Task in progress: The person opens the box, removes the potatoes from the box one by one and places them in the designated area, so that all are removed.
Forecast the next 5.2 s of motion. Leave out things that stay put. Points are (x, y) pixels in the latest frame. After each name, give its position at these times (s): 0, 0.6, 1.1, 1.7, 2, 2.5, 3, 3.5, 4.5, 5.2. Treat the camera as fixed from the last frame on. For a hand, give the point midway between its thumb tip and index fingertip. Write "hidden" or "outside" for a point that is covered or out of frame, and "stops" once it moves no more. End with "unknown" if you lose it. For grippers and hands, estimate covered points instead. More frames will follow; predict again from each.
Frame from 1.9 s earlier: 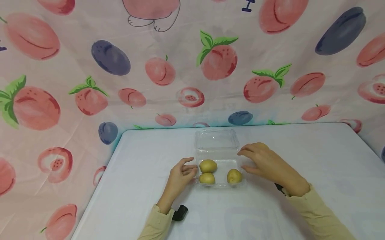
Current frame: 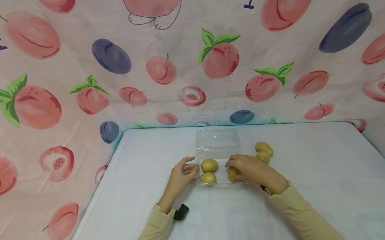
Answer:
round yellow potato: (233, 174) (232, 173) (231, 170) (231, 167) (234, 164) (240, 162) (247, 161) (255, 159) (269, 159) (278, 156)
right hand: (231, 174) (230, 174) (230, 172) (230, 168) (233, 166) (238, 164) (246, 162) (253, 162) (267, 162) (274, 159)

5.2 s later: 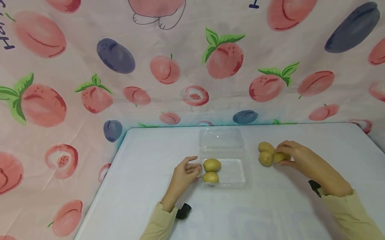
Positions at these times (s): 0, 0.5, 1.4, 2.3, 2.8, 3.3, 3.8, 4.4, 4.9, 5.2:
right hand: (278, 160) (279, 162) (277, 163) (276, 159) (269, 157) (257, 160) (245, 161) (234, 163) (228, 165) (225, 166)

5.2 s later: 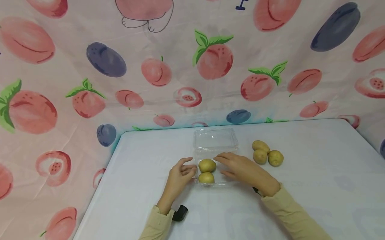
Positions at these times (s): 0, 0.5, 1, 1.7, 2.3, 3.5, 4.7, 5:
large oval yellow potato: (207, 165) (207, 165) (206, 166) (207, 166) (207, 165) (205, 168) (219, 159) (224, 156)
right hand: (220, 166) (214, 167) (211, 167) (209, 168) (208, 165) (207, 168) (221, 160) (225, 158)

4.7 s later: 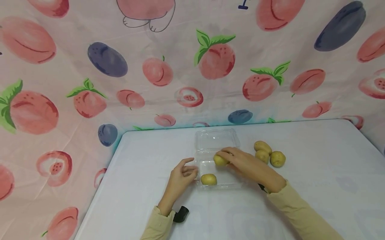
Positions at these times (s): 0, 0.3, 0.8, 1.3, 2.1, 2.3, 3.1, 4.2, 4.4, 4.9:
large oval yellow potato: (221, 160) (225, 157) (235, 155) (242, 155) (255, 156) (258, 157) (264, 163) (268, 171) stops
right hand: (222, 161) (227, 158) (236, 157) (244, 158) (257, 157) (258, 158) (264, 165) (268, 172) stops

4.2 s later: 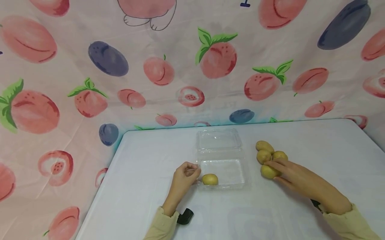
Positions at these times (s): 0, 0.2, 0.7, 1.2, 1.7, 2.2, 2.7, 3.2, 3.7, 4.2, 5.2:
right hand: (270, 172) (270, 172) (269, 172) (267, 173) (261, 173) (253, 169) (239, 165) (228, 166) (217, 169) (213, 172) (209, 178)

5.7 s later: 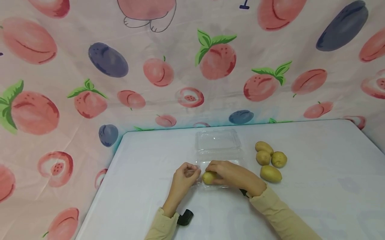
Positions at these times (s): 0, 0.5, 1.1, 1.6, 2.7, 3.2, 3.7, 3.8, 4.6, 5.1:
small oval yellow potato: (209, 177) (215, 176) (224, 172) (234, 168) (252, 163) (261, 163) (271, 164) (274, 164) (285, 167) (291, 171)
right hand: (209, 178) (216, 176) (224, 173) (234, 170) (252, 166) (261, 167) (272, 167) (275, 167) (287, 170) (290, 173)

